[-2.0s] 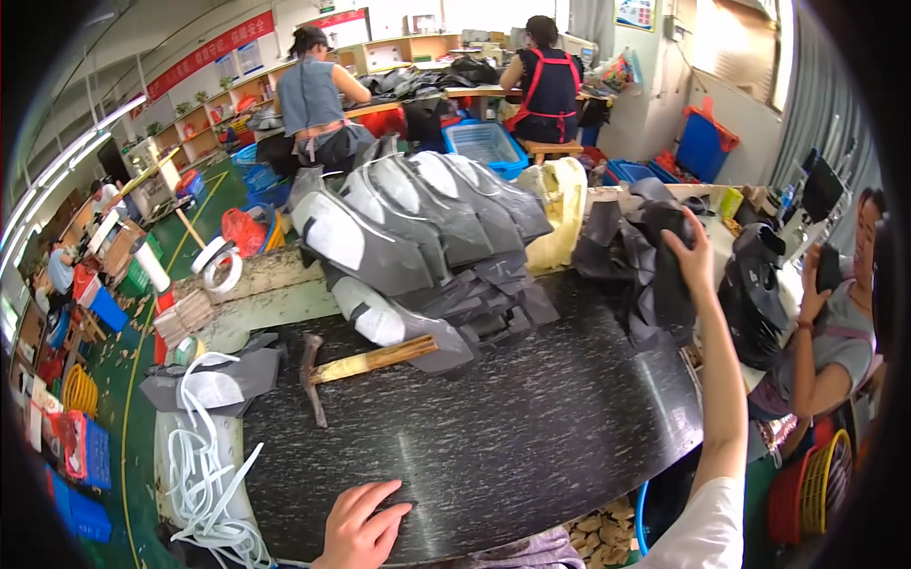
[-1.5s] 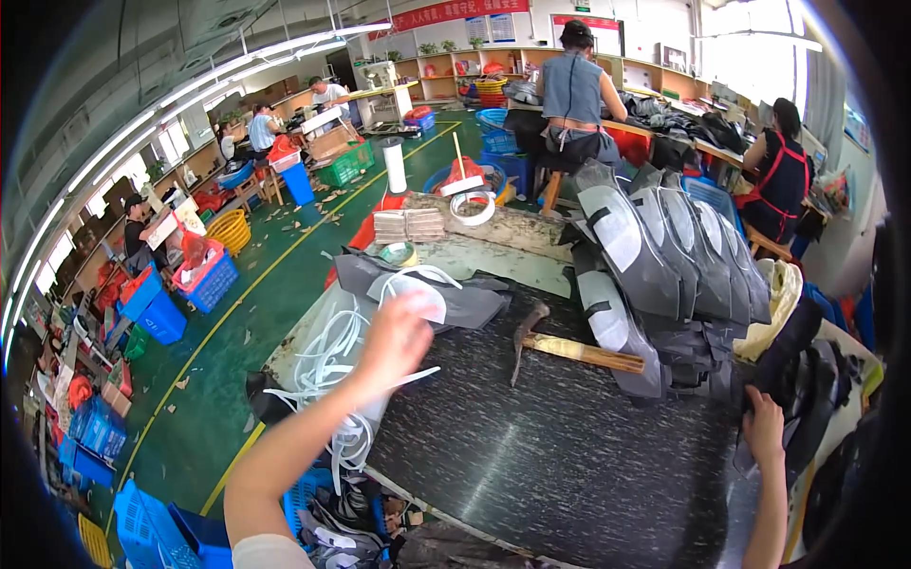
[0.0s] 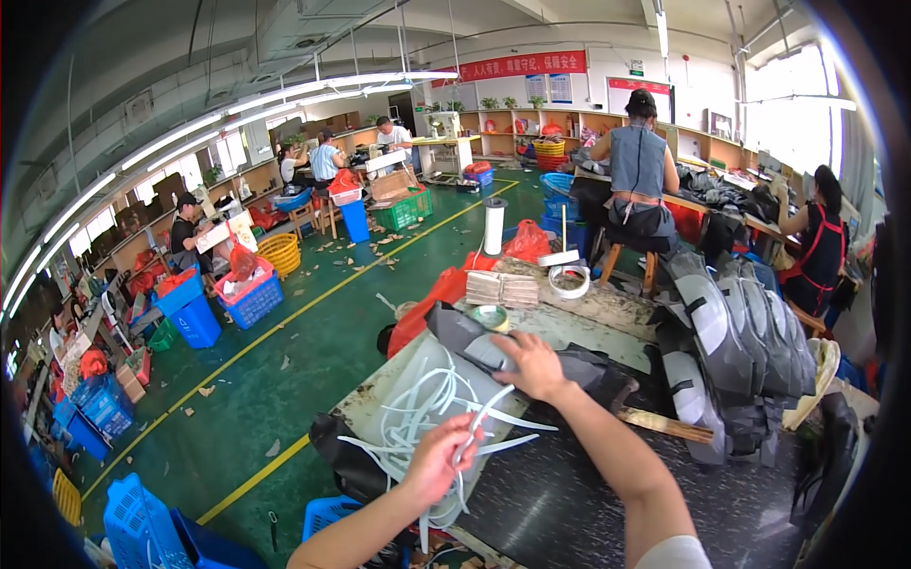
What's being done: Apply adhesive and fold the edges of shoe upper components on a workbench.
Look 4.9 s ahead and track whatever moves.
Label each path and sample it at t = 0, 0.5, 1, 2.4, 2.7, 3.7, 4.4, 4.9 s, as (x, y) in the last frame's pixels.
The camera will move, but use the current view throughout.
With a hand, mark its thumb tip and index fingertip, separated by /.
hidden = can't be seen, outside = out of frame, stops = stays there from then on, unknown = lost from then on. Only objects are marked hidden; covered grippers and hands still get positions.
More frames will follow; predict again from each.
black shoe upper with white patch: (498, 350) (612, 548) (626, 564) (629, 561) (621, 562) (613, 559) (652, 544) (634, 560)
white foam strip: (478, 418) (503, 472) outside outside (612, 568) (593, 554) (639, 558) outside
left hand: (463, 437)/(476, 417) (480, 497)/(498, 475) outside (591, 568)/(603, 557) (579, 568)/(592, 557) (563, 530)/(573, 523) outside/(626, 564) (649, 560)/(645, 546)
right hand: (500, 372)/(499, 337) outside/(607, 558) outside outside outside outside/(589, 547) outside/(659, 566) outside

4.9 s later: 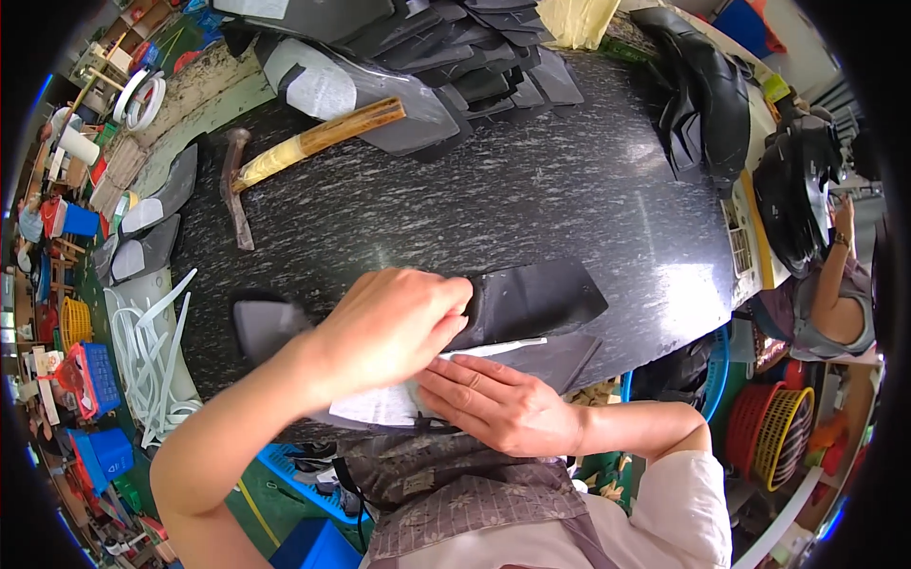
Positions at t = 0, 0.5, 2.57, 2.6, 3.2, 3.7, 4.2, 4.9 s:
black shoe upper with white patch: (434, 349) (427, 368) (436, 371) (440, 368) (436, 352) (462, 351) (447, 366) (424, 378)
white foam strip: (463, 354) (343, 371) (337, 388) (336, 383) hidden hidden hidden hidden
left hand: (461, 334)/(438, 318) (468, 386)/(472, 371) (462, 422)/(474, 385) (446, 415)/(450, 382) (386, 390)/(388, 358) (402, 418)/(419, 385) (403, 420)/(417, 391) (353, 427)/(354, 407)
right hand: (463, 417)/(428, 387) (477, 431)/(452, 405) (510, 423)/(493, 370) (501, 425)/(485, 372) (525, 396)/(487, 360) (513, 403)/(486, 384) (498, 414)/(496, 400) (457, 431)/(427, 414)

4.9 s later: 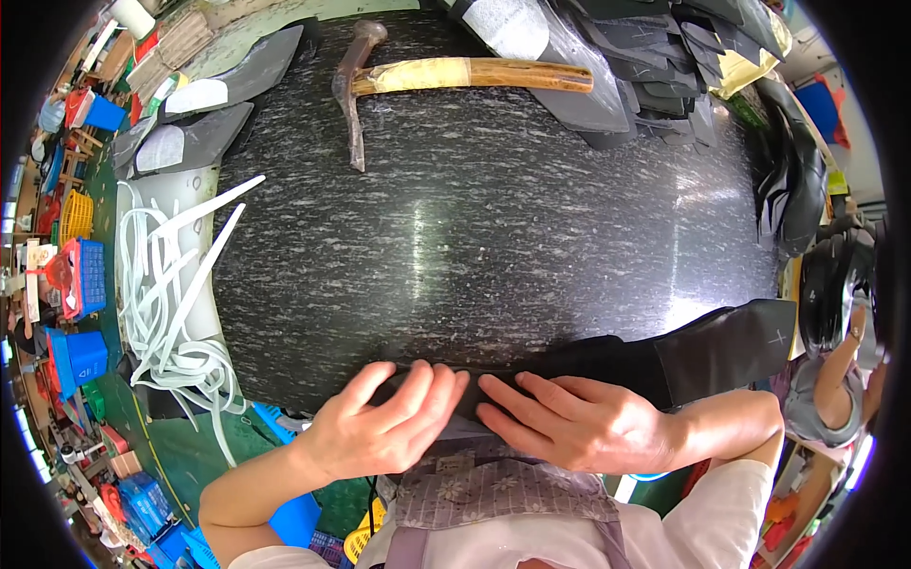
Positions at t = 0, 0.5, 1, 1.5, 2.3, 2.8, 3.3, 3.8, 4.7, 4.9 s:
black shoe upper with white patch: (569, 378) (554, 380) (572, 349) (798, 194) stops
black shoe upper with white patch: (214, 88) (214, 88) (214, 88) (214, 88) (529, 287) (522, 355) (561, 336) (561, 336) (545, 335) (546, 336)
white foam strip: hidden hidden hidden hidden hidden (218, 305) (590, 391) (595, 365) (570, 364) (573, 359)
left hand: (422, 407)/(431, 385) (457, 439)/(478, 398) (533, 425)/(568, 388) (244, 156)/(225, 92) (410, 309)/(412, 289) (373, 358)/(388, 313) (541, 410)/(568, 382) (535, 396)/(550, 377) (542, 377)/(552, 363) (533, 386)/(548, 376)
right hand: (537, 427)/(513, 406) (595, 425)/(595, 401) (611, 403)/(599, 387) (826, 209)/(834, 200) (556, 396)/(530, 345) (544, 458)/(559, 396) (625, 400)/(636, 394) (632, 361)/(642, 349) (611, 387)/(601, 363) (585, 410)/(573, 388)

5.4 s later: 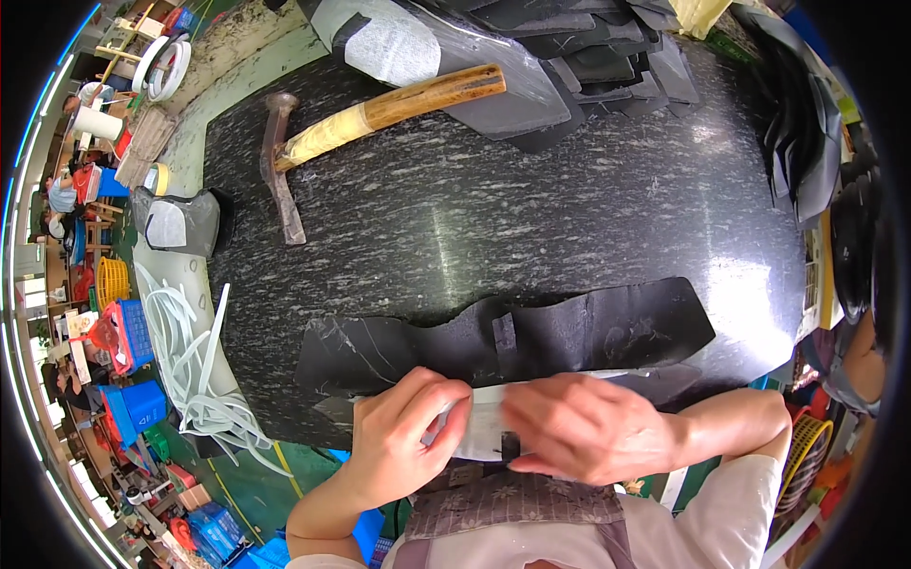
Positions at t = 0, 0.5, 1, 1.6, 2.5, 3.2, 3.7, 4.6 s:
black shoe upper with white patch: (501, 367) (502, 369) (507, 367) (509, 388) (503, 418) (509, 439) (507, 436) (495, 430)
white foam strip: (498, 390) (457, 391) (460, 387) (515, 400) (443, 415) hidden hidden hidden
left hand: (459, 403)/(465, 395) (421, 399)/(418, 391) (387, 385)/(379, 366) (506, 470)/(512, 434) (576, 399)/(612, 349) (566, 442)/(589, 412) (574, 449)/(597, 412) (498, 442)/(489, 436)
right hand: (519, 451)/(509, 405) (489, 447)/(483, 404) (497, 448)/(472, 398) (555, 455)/(534, 426) (627, 421)/(616, 412) (651, 399)/(672, 365) (652, 393)/(639, 387) (577, 461)/(548, 436)

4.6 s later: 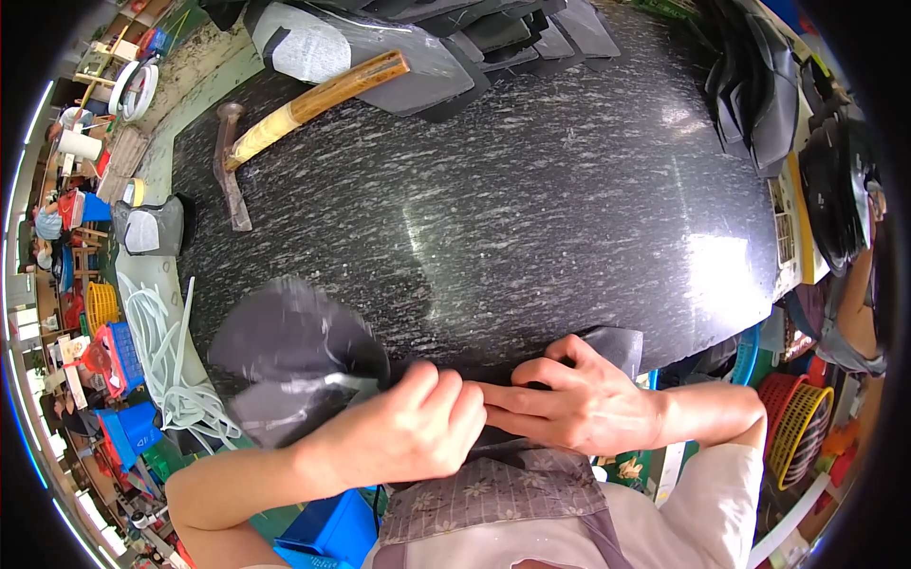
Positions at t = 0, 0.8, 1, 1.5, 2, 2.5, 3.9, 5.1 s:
black shoe upper with white patch: (434, 395) (511, 386) (503, 381) (515, 388) (495, 374) (509, 379) (522, 400) (763, 87)
left hand: (442, 411)/(431, 404) (424, 441)/(432, 416) (425, 432)/(433, 399) (391, 490)/(397, 490) (388, 434)/(396, 418) (376, 418)/(381, 411) (351, 450)/(340, 410) (165, 249)/(157, 208)
right hand: (530, 430)/(491, 402) (534, 427)/(505, 396) (514, 422)/(498, 398) (486, 436)/(485, 424) (459, 408)/(454, 389) (475, 440)/(468, 423) (451, 446)/(423, 418) (819, 116)/(819, 104)

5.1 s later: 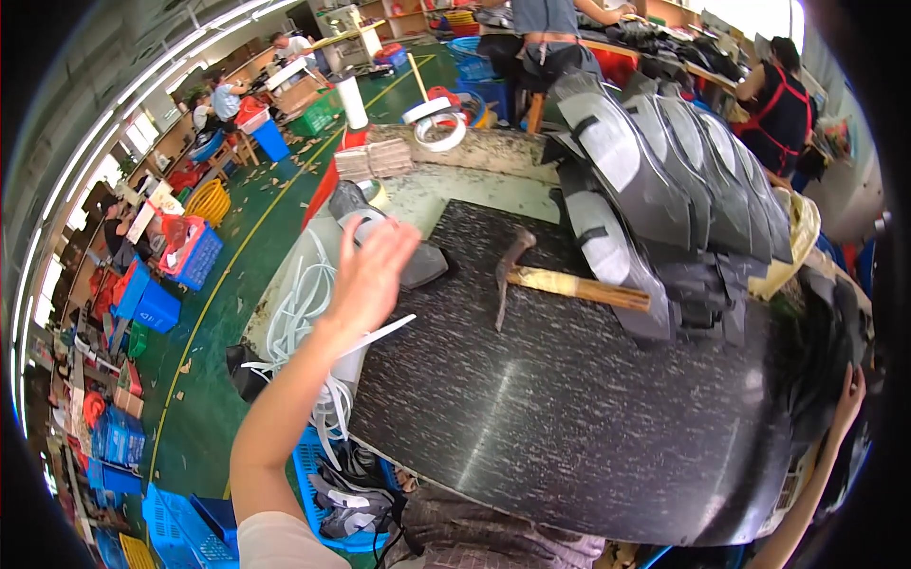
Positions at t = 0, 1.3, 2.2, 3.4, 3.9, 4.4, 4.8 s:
black shoe upper with white patch: (391, 245) (561, 449) (566, 468) (554, 464) stops
white foam strip: hidden (372, 402) (588, 491) (545, 480) (521, 472) (524, 469) (546, 472)
left hand: (388, 265)/(411, 235) (354, 357)/(357, 343) (536, 496)/(549, 486) (507, 489)/(525, 475) (488, 475)/(503, 465) (481, 456)/(484, 441) (503, 522)/(524, 482)
right hand: (862, 392)/(867, 380) (562, 517)/(557, 487) (623, 494)/(635, 483) (537, 522)/(544, 494) (524, 520)/(535, 483) (510, 516)/(509, 460) (543, 529)/(549, 494)

